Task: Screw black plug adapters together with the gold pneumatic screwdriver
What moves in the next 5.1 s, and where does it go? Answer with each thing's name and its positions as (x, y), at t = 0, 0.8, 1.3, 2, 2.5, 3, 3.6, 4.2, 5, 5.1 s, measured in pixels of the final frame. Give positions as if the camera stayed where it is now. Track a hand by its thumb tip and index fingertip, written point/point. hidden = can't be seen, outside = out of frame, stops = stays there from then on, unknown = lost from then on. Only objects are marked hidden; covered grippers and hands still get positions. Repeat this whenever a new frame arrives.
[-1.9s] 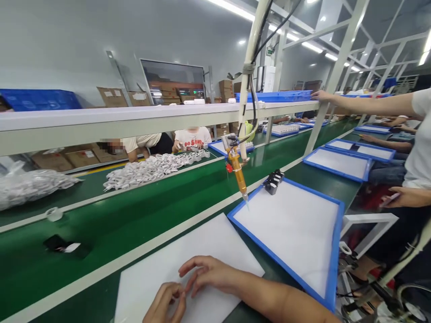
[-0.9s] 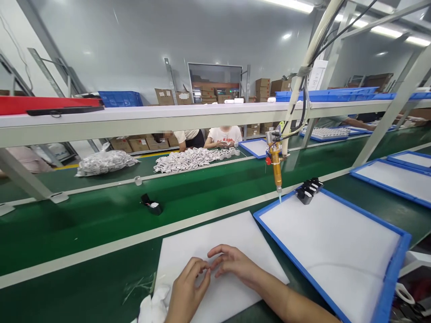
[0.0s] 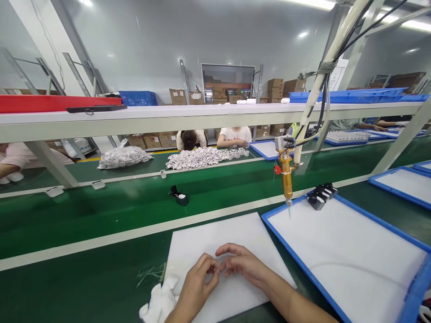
gold pneumatic screwdriver: (286, 175) (286, 175) (286, 175) (286, 175) (286, 175) (286, 175) (286, 175) (286, 175) (246, 182) (248, 182)
black plug adapter: (181, 197) (181, 197) (181, 197) (181, 197) (181, 197) (181, 197) (156, 249) (132, 317) (178, 282) (185, 271)
left hand: (215, 269)/(219, 272) (217, 285)/(222, 283) (221, 277)/(222, 274) (218, 274)/(221, 272) (221, 279)/(224, 276) (223, 277)/(225, 274) (222, 270)/(214, 245) (215, 274)/(205, 237) (215, 281)/(234, 257) (216, 280)/(230, 253)
right hand: (228, 268)/(217, 256) (228, 274)/(217, 265) (228, 269)/(216, 261) (229, 276)/(215, 261) (229, 289)/(212, 267) (229, 196)/(231, 191) (220, 223)/(224, 217) (294, 197)/(306, 181) (233, 195)/(234, 187) (235, 195)/(233, 188)

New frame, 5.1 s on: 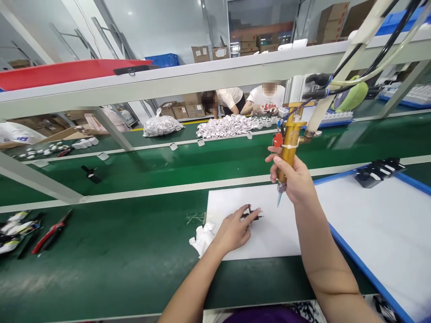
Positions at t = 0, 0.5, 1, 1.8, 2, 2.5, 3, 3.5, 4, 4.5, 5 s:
gold pneumatic screwdriver: (290, 144) (287, 144) (278, 149) (278, 149) (279, 149) (281, 151) (282, 145) (285, 145) stops
black plug adapter: (251, 214) (251, 211) (276, 213) (280, 215) (283, 214) (290, 214) (271, 207) (261, 211) (275, 215) (276, 216) (251, 212)
left hand: (245, 228)/(258, 210) (250, 226)/(248, 214) (256, 231)/(254, 216) (261, 231)/(259, 215) (266, 229)/(262, 217) (278, 224)/(266, 219) (263, 217)/(256, 207) (260, 223)/(254, 213) (278, 229)/(267, 219) (281, 227)/(269, 217) (251, 221)/(248, 209)
right hand: (273, 158)/(270, 151) (268, 162)/(260, 155) (264, 167)/(255, 168) (265, 167)/(257, 163) (265, 166)/(257, 163) (264, 168)/(265, 176) (269, 163)/(261, 158) (269, 162)/(262, 158) (267, 165)/(259, 165) (268, 165)/(261, 163) (269, 161)/(263, 158)

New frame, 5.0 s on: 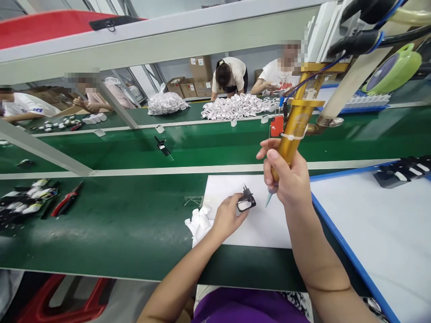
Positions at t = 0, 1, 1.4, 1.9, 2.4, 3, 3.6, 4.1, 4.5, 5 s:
gold pneumatic screwdriver: (294, 133) (307, 128) (306, 129) (302, 128) (295, 131) (293, 130) (297, 131) (291, 137) (286, 145) (286, 144)
black plug adapter: (163, 148) (163, 148) (163, 148) (163, 148) (191, 148) (200, 155) (211, 246) (228, 254) hidden hidden
left hand: (246, 210)/(245, 198) (248, 213)/(240, 194) (238, 204)/(233, 191) (209, 182)/(203, 169) (196, 148)/(189, 145) (211, 161)/(203, 151) (229, 240)/(233, 219) (234, 232)/(227, 223) (257, 235)/(250, 217) (257, 234)/(250, 216)
right hand: (269, 151)/(264, 145) (274, 154)/(284, 138) (273, 155)/(280, 135) (272, 154)/(277, 134) (268, 156)/(271, 138) (265, 154)/(269, 138) (267, 161)/(270, 143) (263, 161)/(257, 149) (257, 170)/(249, 165) (258, 165)/(258, 171)

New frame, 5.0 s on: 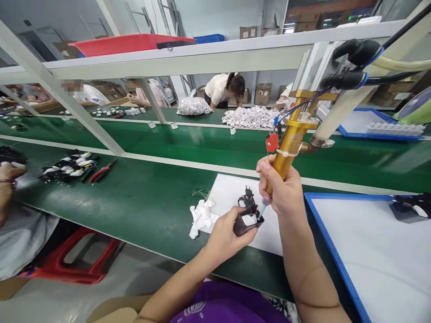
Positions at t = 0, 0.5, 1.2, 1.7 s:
black plug adapter: (247, 222) (249, 220) (255, 217) (245, 215)
left hand: (253, 230)/(248, 213) (259, 229)/(253, 216) (270, 225)/(258, 214) (258, 223)/(251, 212)
right hand: (261, 162)/(261, 170) (263, 163)/(258, 158) (265, 163)/(261, 169) (274, 158)/(264, 153)

